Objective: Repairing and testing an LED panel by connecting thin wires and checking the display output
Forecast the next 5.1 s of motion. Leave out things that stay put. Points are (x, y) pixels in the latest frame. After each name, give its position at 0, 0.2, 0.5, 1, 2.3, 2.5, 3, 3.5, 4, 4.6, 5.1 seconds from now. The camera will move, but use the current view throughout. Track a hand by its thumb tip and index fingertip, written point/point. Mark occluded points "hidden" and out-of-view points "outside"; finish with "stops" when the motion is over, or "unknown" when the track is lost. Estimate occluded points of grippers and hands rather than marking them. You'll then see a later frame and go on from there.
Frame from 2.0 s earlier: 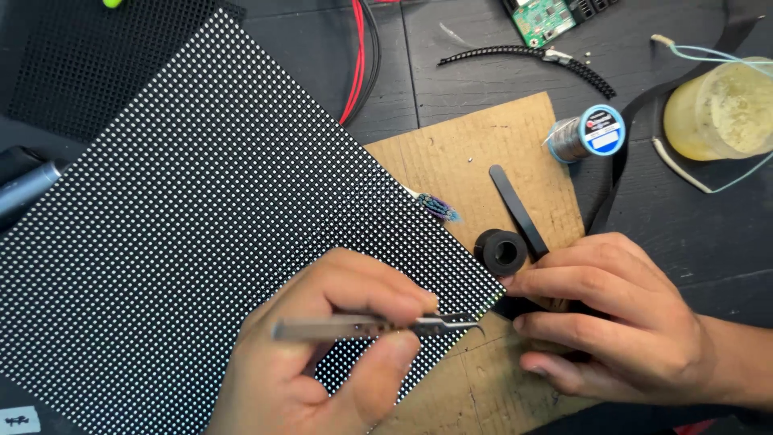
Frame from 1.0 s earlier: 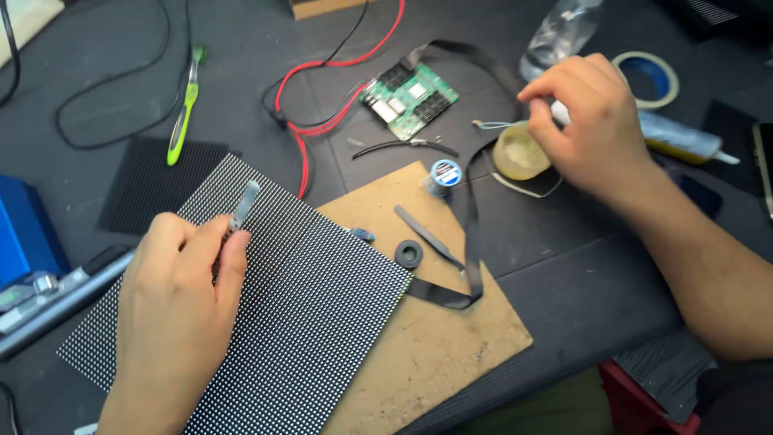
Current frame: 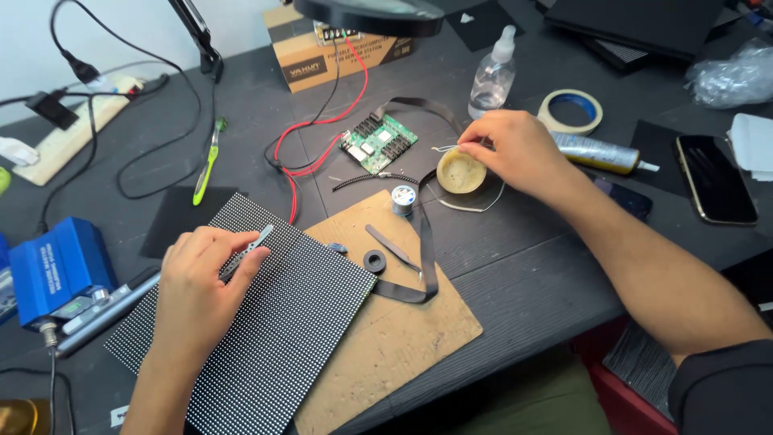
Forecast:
silver curved-tip tweezers with holes: (245, 251) (260, 235) (246, 256) stops
thin light-blue wire with white probes: (498, 193) (505, 183) (506, 182) (515, 171) (324, 190) (339, 246) (371, 357) (381, 329) (373, 316) (368, 308) (371, 314)
left hand: (262, 254)/(257, 234) (297, 267)/(292, 248) (440, 274)/(448, 244) (509, 257)/(489, 275) (33, 240)/(63, 226) (186, 229)/(178, 208) (271, 288)/(303, 253) (319, 272)/(316, 243) (320, 274)/(312, 239) (307, 260)/(326, 248) (324, 262)/(329, 252)
right hand: (460, 146)/(461, 146) (466, 140)/(473, 141) (484, 127)/(476, 110) (538, 105)/(508, 87) (496, 90)/(496, 121) (466, 110)/(466, 133) (422, 227)/(435, 256) (393, 243)/(382, 239) (365, 233)/(359, 226) (358, 231)/(355, 220) (362, 224)/(357, 222)

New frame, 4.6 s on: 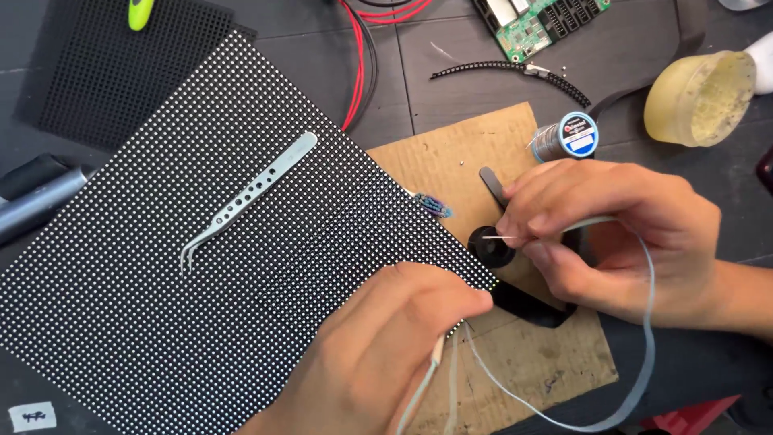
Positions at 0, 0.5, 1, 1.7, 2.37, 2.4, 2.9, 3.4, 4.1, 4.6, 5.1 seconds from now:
thin light-blue wire with white probes: (493, 377) (491, 376) (487, 393) (480, 298) (465, 268) stops
left hand: (443, 335)/(483, 301) (461, 320)/(491, 315) (461, 304)/(496, 320) (458, 289)/(463, 288) (467, 301)/(478, 305) (467, 300)/(478, 305) (466, 297)/(476, 305) (466, 295)/(476, 308) (463, 297)/(475, 311) (456, 294)/(474, 308) (456, 292)/(473, 310)
right hand: (529, 245)/(542, 228) (535, 226)/(526, 218) (553, 237)/(531, 224) (545, 248)/(548, 223) (522, 266)/(516, 253) (521, 264)/(514, 253) (509, 269)/(501, 266) (509, 272)/(499, 268) stops

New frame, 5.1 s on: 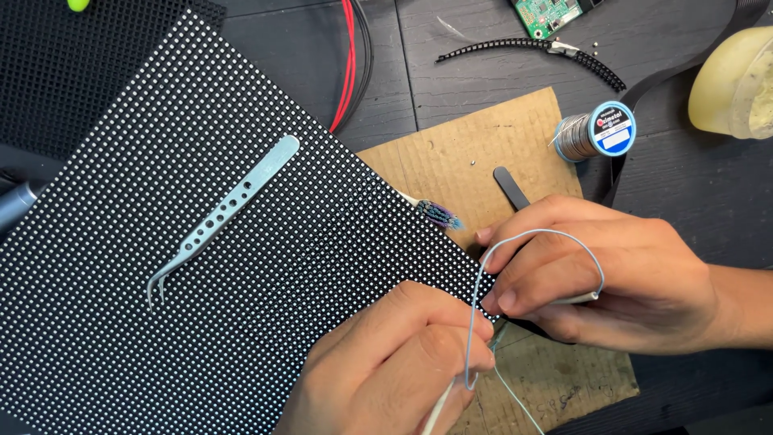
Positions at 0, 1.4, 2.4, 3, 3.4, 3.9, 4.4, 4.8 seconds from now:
left hand: (461, 341)/(482, 367) (472, 342)/(490, 365) (454, 341)/(490, 368) (454, 341)/(490, 368) (454, 344)/(490, 365) (457, 345)/(491, 363) (460, 344)/(489, 369) (472, 353)/(490, 373)

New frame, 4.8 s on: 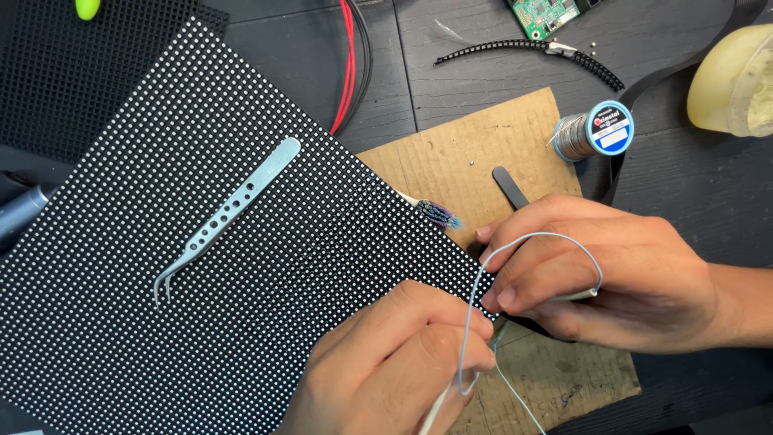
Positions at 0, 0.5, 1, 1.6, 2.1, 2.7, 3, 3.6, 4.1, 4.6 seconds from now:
thin light-blue wire with white probes: (470, 312) (532, 423) (531, 426) (519, 409) (516, 410) (517, 409) (522, 418) (521, 428) (541, 422) (556, 392)
left hand: (468, 348)/(484, 367) (522, 430)/(508, 420) outside (523, 431)/outside (522, 419)/(534, 429) (521, 417)/(538, 430) (521, 419)/(533, 428) (509, 399)/(519, 404) (499, 366)/(510, 368) (486, 356)/(502, 362)
right hand: (522, 302)/(509, 309) (720, 263)/(642, 238) (665, 72)/(590, 34) (650, 42)/(571, 31) (650, 43)/(571, 27) (643, 46)/(580, 47) (720, 63)/(644, 109) outside (658, 287)/(584, 276) (591, 267)/(598, 266)

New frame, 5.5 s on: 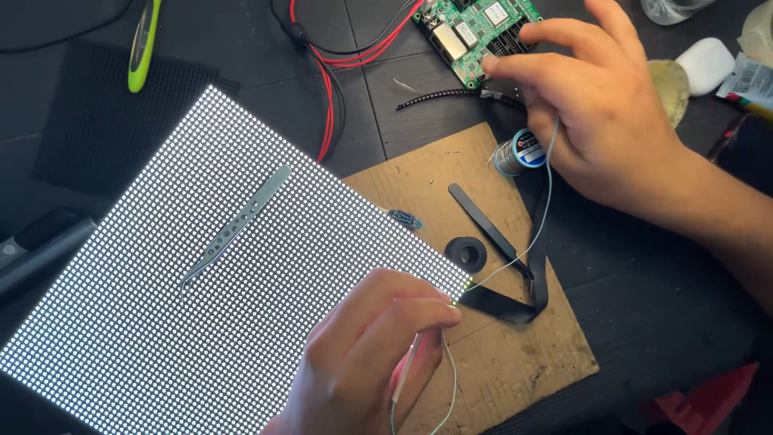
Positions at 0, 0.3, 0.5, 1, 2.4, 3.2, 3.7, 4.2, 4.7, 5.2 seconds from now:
right hand: (532, 81)/(495, 69) (532, 103)/(488, 83) (525, 101)/(487, 82) (511, 104)/(486, 79) stops

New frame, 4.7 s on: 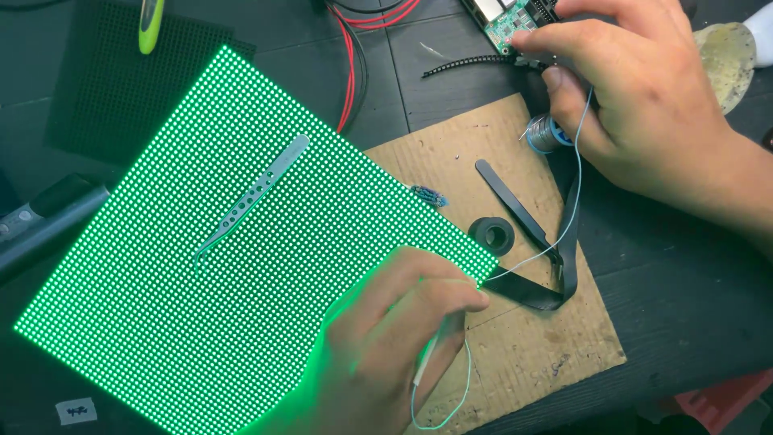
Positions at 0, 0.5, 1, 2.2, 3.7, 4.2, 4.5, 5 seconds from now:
thin light-blue wire with white probes: (489, 279) (489, 279) (492, 275) (511, 305) (505, 295) stops
left hand: (471, 306)/(478, 298) (477, 304)/(481, 299) (471, 306)/(475, 301) (466, 290)/(470, 297) (463, 277)/(471, 292) (469, 270)/(475, 290) stops
right hand: (557, 68)/(528, 39) (556, 68)/(530, 40) (585, 125)/(576, 96) (530, 240)/(537, 231) (518, 267)/(509, 257) (510, 247)/(495, 232) (501, 245)/(486, 250) (502, 262)/(487, 261)

